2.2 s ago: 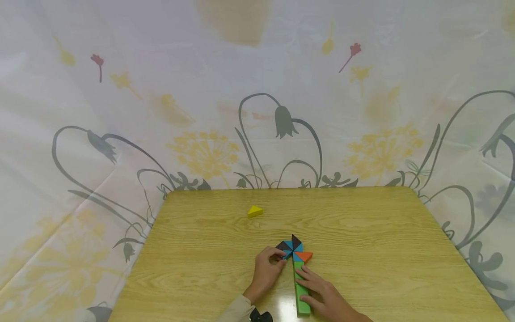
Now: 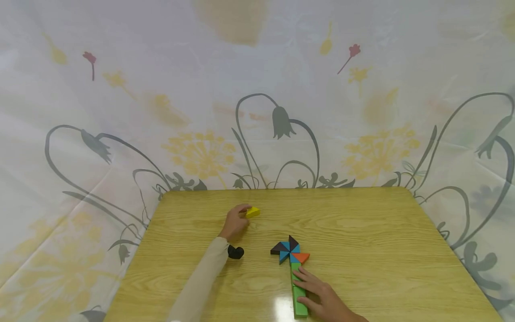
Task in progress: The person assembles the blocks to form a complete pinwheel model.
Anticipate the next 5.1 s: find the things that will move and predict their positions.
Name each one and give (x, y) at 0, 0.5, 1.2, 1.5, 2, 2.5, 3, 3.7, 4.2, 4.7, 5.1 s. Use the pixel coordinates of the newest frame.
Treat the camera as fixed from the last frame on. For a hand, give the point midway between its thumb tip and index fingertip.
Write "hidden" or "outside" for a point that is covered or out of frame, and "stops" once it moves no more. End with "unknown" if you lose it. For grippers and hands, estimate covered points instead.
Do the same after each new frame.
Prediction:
yellow triangular block: (253, 212) (255, 212) (251, 214) (250, 215) (253, 222) (258, 227) (265, 232) (277, 245) (280, 252) (283, 259) (285, 263)
left hand: (253, 213) (255, 213) (254, 214) (252, 216) (255, 223) (259, 227) (266, 234) (277, 246) (280, 253) (285, 259) (287, 264)

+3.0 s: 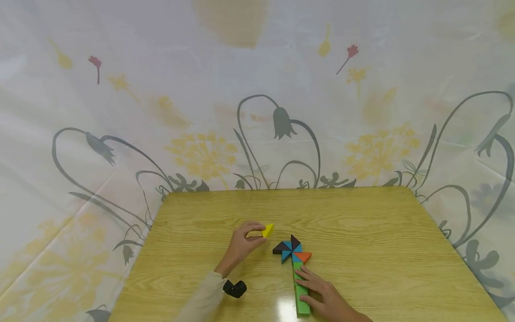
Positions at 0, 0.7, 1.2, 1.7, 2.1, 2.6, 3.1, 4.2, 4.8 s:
yellow triangular block: (267, 231) (279, 243) (282, 250) (285, 258) (287, 262) (286, 267) (287, 267) (288, 261) (289, 260)
left hand: (268, 233) (278, 245) (282, 252) (287, 257) (289, 263) (289, 269) (291, 268) (291, 263) (289, 260)

